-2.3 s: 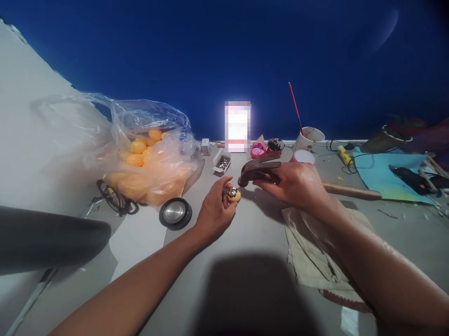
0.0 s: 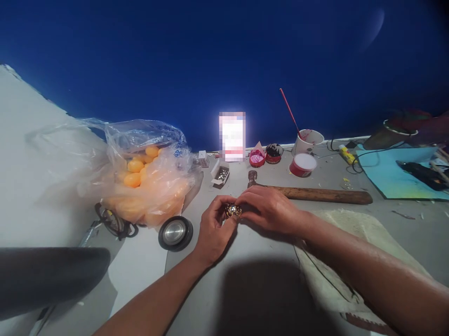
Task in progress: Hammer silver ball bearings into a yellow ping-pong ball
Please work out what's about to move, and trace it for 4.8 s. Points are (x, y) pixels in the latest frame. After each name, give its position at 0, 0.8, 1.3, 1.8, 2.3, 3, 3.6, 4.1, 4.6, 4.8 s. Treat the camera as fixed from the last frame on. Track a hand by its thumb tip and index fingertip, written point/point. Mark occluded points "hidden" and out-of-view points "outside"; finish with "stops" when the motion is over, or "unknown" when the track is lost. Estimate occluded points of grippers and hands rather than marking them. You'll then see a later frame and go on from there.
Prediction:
yellow ping-pong ball with silver studs: (232, 211) (229, 204) (234, 205) (240, 211) (240, 199) (228, 185) (231, 187) (230, 189) (235, 191) (239, 183)
claw hammer with wooden handle: (306, 194) (323, 196) stops
left hand: (239, 214)/(236, 204) (239, 211)/(233, 195) (242, 213)/(236, 196) (244, 218)/(239, 198) (248, 215)/(241, 194) (315, 311)/(325, 262) (359, 308)/(347, 270) (349, 297)/(360, 282) unknown
right hand: (242, 212)/(238, 205) (281, 188)/(279, 189) (252, 195)/(254, 197) (251, 199)/(253, 198) (242, 204)/(241, 195) (229, 192)/(235, 186) (231, 195)/(238, 189) (230, 197)/(236, 189) (233, 199)/(232, 187) (236, 195)/(232, 179)

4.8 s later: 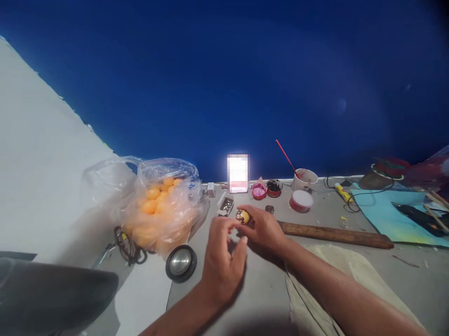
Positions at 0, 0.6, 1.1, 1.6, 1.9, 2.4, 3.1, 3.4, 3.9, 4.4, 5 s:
yellow ping-pong ball with silver studs: (243, 217) (237, 224) (240, 223) (236, 229) (238, 230) (239, 229) (238, 230) (237, 230) (237, 232) (234, 229) (238, 231)
left hand: (243, 243)/(243, 233) (244, 229)/(236, 218) (240, 232)/(234, 215) (229, 234)/(230, 217) (234, 239)/(235, 218) (235, 242)/(236, 218) (239, 235)/(238, 220) (240, 236)/(238, 224) (239, 238)/(239, 226) (235, 235)/(236, 220) (237, 237)/(238, 221)
right hand: (240, 228)/(236, 212) (245, 231)/(234, 218) (241, 232)/(234, 221) (254, 232)/(236, 223) (247, 234)/(234, 222) (254, 232)/(238, 224) (248, 228)/(241, 226) (246, 227)/(240, 227) (249, 229)/(241, 229) (251, 226)/(241, 225) (247, 227)/(242, 228)

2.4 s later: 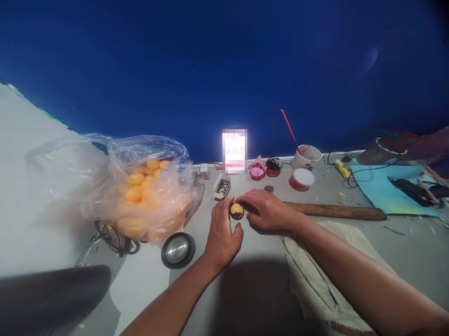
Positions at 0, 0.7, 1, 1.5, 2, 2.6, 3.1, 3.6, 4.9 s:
left hand: (233, 224)/(234, 200) (237, 217)/(236, 202) (239, 217)/(236, 205) (237, 219)/(237, 207) (234, 216)/(234, 202) (236, 218)/(235, 203) (243, 218)/(236, 205) (238, 213)/(241, 202) (239, 214)/(239, 200)
right hand: (253, 213)/(236, 205) (247, 209)/(239, 207) (245, 209)/(238, 209) (247, 210)/(239, 210) (250, 207)/(238, 206) (245, 208)/(240, 209) (243, 214)/(241, 211) (236, 222)/(239, 209) (236, 217)/(239, 209)

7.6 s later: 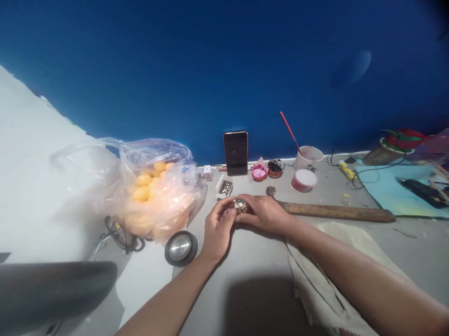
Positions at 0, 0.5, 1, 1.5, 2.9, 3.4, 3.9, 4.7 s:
left hand: (236, 208)/(236, 201) (242, 211)/(237, 201) (229, 204)/(233, 195) (239, 209)/(238, 199) (236, 213)/(231, 198) (240, 221)/(239, 204) (234, 216)/(231, 200) (234, 216)/(234, 200)
right hand: (234, 218)/(234, 204) (240, 215)/(235, 208) (240, 213)/(236, 209) (241, 216)/(237, 211) (248, 195)/(244, 194) (247, 202)/(242, 206) stops

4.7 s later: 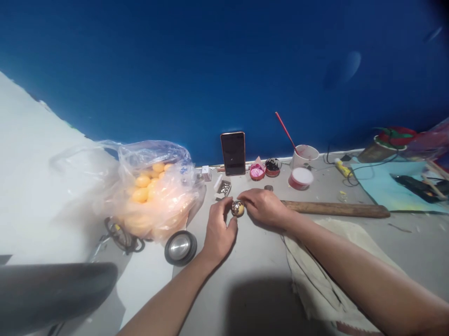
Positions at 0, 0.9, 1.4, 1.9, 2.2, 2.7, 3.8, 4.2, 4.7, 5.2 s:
claw hammer with wooden handle: (323, 208) (318, 205) (300, 202) (297, 204) (301, 206) (297, 207) (299, 207) stops
left hand: (233, 215)/(233, 200) (239, 218)/(240, 206) (241, 217)/(239, 207) (243, 221)/(244, 211) (240, 222)/(241, 211) (239, 219)/(240, 209) (241, 222)/(243, 212) (242, 220)/(243, 213) (242, 221)/(243, 209) (241, 222)/(240, 211)
right hand: (246, 202)/(238, 203) (276, 202)/(275, 200) (256, 200)/(255, 195) (255, 200)/(255, 196) (254, 202)/(260, 199) (252, 204)/(251, 197) (251, 205)/(257, 201) (252, 206)/(255, 201) (252, 203)/(260, 202) (252, 204)/(260, 202)

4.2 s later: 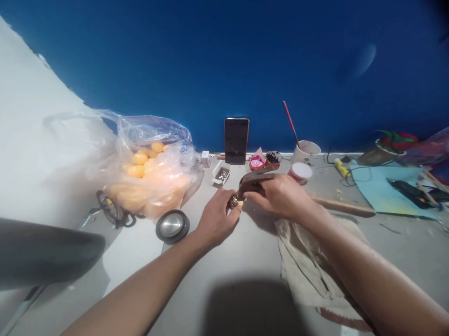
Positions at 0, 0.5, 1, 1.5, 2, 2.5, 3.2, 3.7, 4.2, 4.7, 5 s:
left hand: (236, 206)/(239, 200) (236, 207)/(239, 195) (236, 209)/(235, 198) (234, 208)/(236, 196) (238, 209)/(234, 199) (239, 208)/(235, 199) (241, 209)/(231, 201) (239, 208)/(236, 198) (235, 207)/(233, 198) (238, 205)/(232, 195) (236, 202)/(232, 190)

